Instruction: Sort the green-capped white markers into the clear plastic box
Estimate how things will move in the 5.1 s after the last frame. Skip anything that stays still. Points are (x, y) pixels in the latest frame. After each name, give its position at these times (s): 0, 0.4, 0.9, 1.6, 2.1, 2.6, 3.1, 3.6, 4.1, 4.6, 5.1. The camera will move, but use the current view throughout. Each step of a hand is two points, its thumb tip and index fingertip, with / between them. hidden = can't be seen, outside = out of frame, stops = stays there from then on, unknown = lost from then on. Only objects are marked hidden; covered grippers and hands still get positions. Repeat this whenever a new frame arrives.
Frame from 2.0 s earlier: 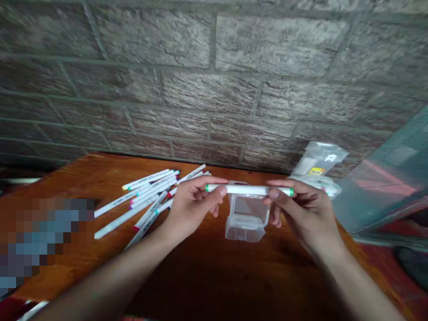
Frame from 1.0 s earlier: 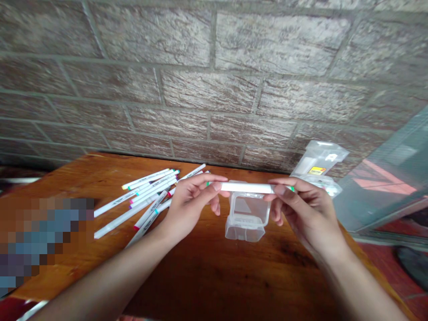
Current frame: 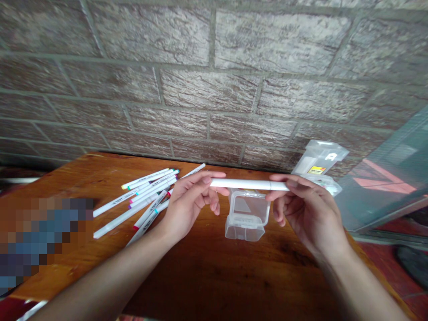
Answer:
left hand: (216, 179)/(226, 175) (215, 179)/(225, 175) (216, 180)/(226, 177) (227, 185)/(228, 181) (233, 193)/(229, 187) (228, 186)/(228, 183) (220, 179)/(228, 178) (218, 178)/(226, 176) stops
right hand: (283, 181)/(272, 176) (286, 180)/(273, 176) (284, 180)/(273, 177) (272, 187)/(269, 180) (267, 193)/(269, 185) (272, 187)/(270, 182) (280, 181)/(270, 180) (284, 178)/(271, 178) (285, 178)/(272, 177) (286, 178)/(275, 181) (286, 178)/(275, 180)

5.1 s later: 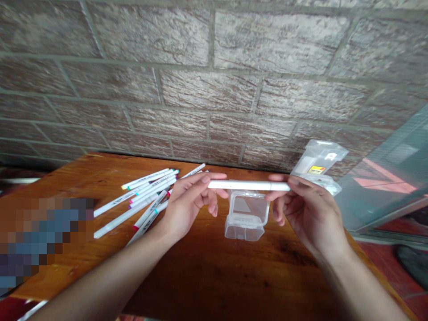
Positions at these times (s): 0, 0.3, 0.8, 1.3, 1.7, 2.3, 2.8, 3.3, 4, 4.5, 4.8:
left hand: (215, 178)/(226, 176) (217, 177)/(226, 176) (220, 178)/(227, 177) (226, 185)/(229, 178) (230, 191)/(229, 181) (225, 188)/(228, 182) (233, 193)/(228, 187) (231, 191)/(227, 187) (225, 187)/(226, 184) (222, 183)/(227, 181) (221, 180)/(228, 180)
right hand: (286, 178)/(274, 179) (285, 177)/(275, 180) (280, 178)/(270, 178) (274, 185)/(270, 179) (268, 191)/(270, 180) (275, 188)/(271, 185) (266, 194)/(268, 187) (266, 193)/(267, 190) (270, 190)/(269, 188) (275, 184)/(269, 183) (278, 183)/(271, 180)

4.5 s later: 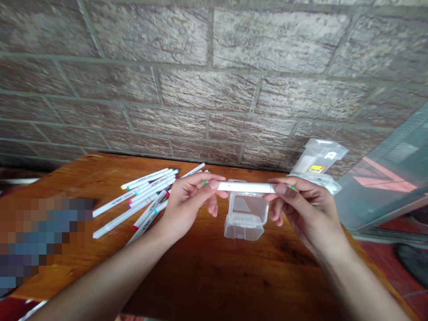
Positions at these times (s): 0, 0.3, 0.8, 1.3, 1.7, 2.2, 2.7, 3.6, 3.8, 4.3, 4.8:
left hand: (220, 182)/(226, 180) (219, 180)/(227, 179) (216, 179)/(224, 175) (213, 178)/(224, 174) (213, 179)/(224, 174) (212, 179)/(224, 175) (214, 178)/(223, 177) (232, 189)/(226, 184) (232, 188)/(227, 186) (231, 187)/(227, 187) (224, 183)/(226, 182)
right hand: (274, 184)/(269, 183) (277, 182)/(270, 180) (281, 181)/(272, 179) (283, 181)/(273, 179) (284, 182)/(273, 178) (285, 181)/(272, 177) (285, 180)/(272, 177) (266, 191)/(268, 187) (265, 192)/(268, 190) (268, 190)/(268, 189) (272, 186)/(269, 185)

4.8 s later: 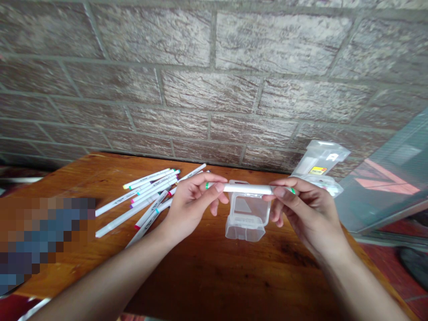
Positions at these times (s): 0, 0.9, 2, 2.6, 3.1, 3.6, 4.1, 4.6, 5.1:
left hand: (226, 183)/(227, 183) (217, 179)/(226, 179) (215, 179)/(226, 178) (216, 176)/(225, 178) (225, 180)/(228, 180) (234, 192)/(229, 189) (233, 189)/(230, 188) (231, 188)/(230, 187) (236, 194)/(231, 189)
right hand: (274, 188)/(271, 186) (282, 183)/(271, 182) (285, 181)/(272, 181) (285, 179)/(276, 183) (279, 182)/(273, 181) (268, 191)/(272, 192) (266, 192)/(266, 188) (271, 193)/(268, 189) (264, 195)/(266, 191)

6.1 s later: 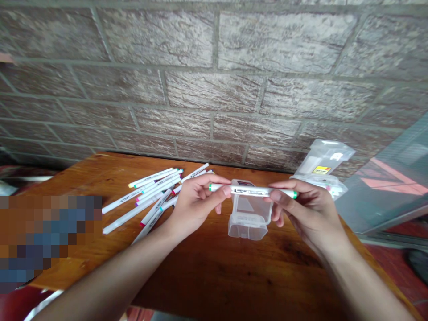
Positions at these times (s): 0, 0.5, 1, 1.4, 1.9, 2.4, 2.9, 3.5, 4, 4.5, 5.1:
left hand: (236, 188)/(233, 186) (236, 187)/(233, 186) (232, 185)/(233, 184) (229, 184)/(232, 183) (222, 180)/(231, 178) (220, 177)/(230, 176) (218, 177)/(228, 176) (216, 175)/(226, 176) (219, 173)/(226, 175) (236, 190)/(232, 186) (229, 183)/(226, 178)
right hand: (269, 192)/(268, 187) (270, 192)/(268, 190) (271, 191)/(268, 187) (272, 190)/(270, 186) (279, 186)/(271, 182) (281, 183)/(270, 179) (285, 183)/(270, 179) (288, 181)/(272, 179) (279, 185)/(270, 181) (268, 192)/(268, 186) (263, 199)/(265, 194)

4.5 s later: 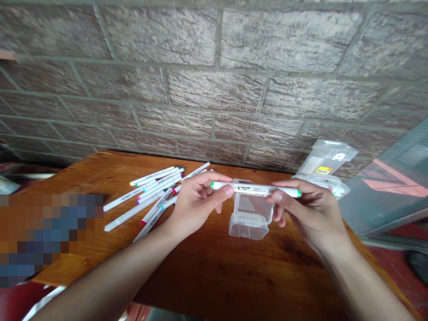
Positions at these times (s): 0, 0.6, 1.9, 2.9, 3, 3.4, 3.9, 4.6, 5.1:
left hand: (238, 190)/(234, 186) (230, 182)/(228, 177) (230, 189)/(231, 184) (232, 190)/(233, 187) stops
right hand: (270, 192)/(269, 186) (265, 199)/(266, 194) (273, 193)/(269, 190) stops

